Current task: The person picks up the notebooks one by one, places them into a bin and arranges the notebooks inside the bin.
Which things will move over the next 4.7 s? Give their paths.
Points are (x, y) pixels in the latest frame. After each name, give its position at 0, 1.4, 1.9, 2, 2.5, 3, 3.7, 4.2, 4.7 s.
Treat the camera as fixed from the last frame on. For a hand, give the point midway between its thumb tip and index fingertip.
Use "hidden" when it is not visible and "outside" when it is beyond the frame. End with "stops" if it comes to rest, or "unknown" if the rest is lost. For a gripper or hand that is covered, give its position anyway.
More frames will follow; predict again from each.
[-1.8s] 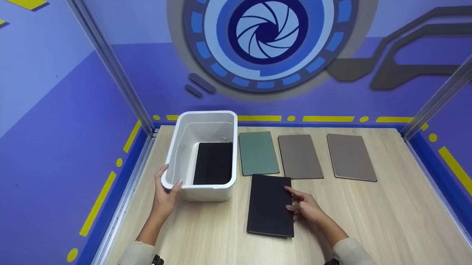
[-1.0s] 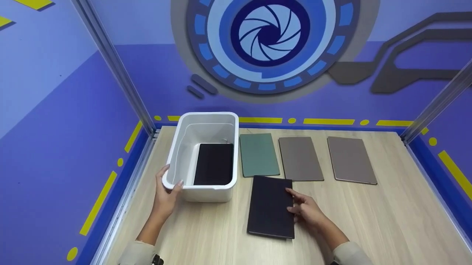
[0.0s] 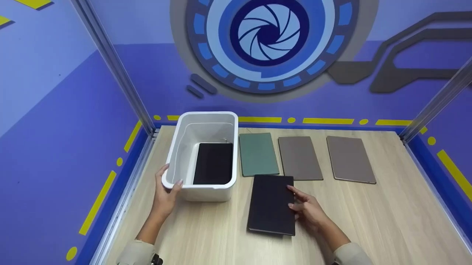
black notebook: (272, 205) (277, 194) (278, 190) (278, 189) (277, 187) (278, 185) (279, 180) (278, 179) (277, 173)
right hand: (291, 197) (296, 188) (297, 184) (297, 183) (297, 182) (297, 179) (298, 175) (297, 173) (298, 168)

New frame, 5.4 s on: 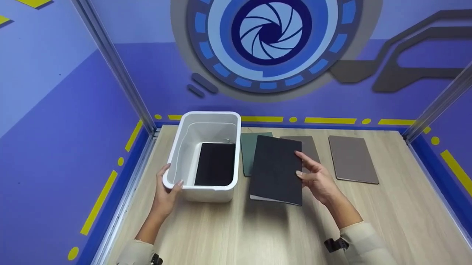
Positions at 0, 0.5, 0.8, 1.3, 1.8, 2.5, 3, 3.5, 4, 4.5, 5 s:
black notebook: (277, 169) (276, 166) (275, 166) (271, 162) (267, 160) (260, 157) (257, 154) (252, 153) (246, 151) (237, 149) (233, 147)
right hand: (298, 165) (296, 161) (295, 160) (292, 157) (289, 153) (281, 152) (278, 149) (274, 148) (267, 145) (258, 143) (254, 142)

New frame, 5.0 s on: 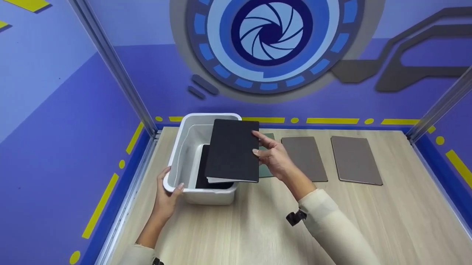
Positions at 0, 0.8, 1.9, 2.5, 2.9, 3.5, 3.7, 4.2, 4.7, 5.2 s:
black notebook: (234, 149) (224, 149) (218, 149) (215, 148) (215, 148) (209, 150) stops
right hand: (255, 144) (245, 143) (240, 143) (237, 141) (236, 141) (230, 143) stops

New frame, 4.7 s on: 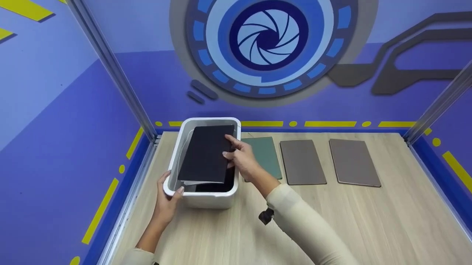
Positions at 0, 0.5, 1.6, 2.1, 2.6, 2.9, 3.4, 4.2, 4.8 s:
black notebook: (207, 154) (205, 154) (213, 171) stops
right hand: (227, 146) (226, 146) (226, 152) (249, 145) (299, 153) (317, 164) (338, 172) (373, 174) (365, 173)

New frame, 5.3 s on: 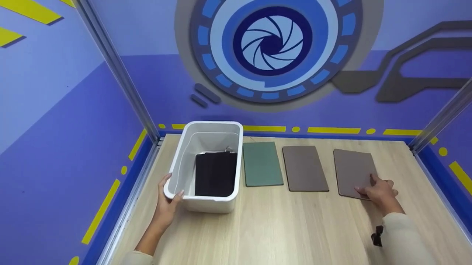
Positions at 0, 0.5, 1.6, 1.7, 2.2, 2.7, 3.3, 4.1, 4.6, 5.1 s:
brown notebook: (357, 174) (358, 181) (359, 186) stops
right hand: (367, 183) (369, 186) (377, 191) (377, 191) stops

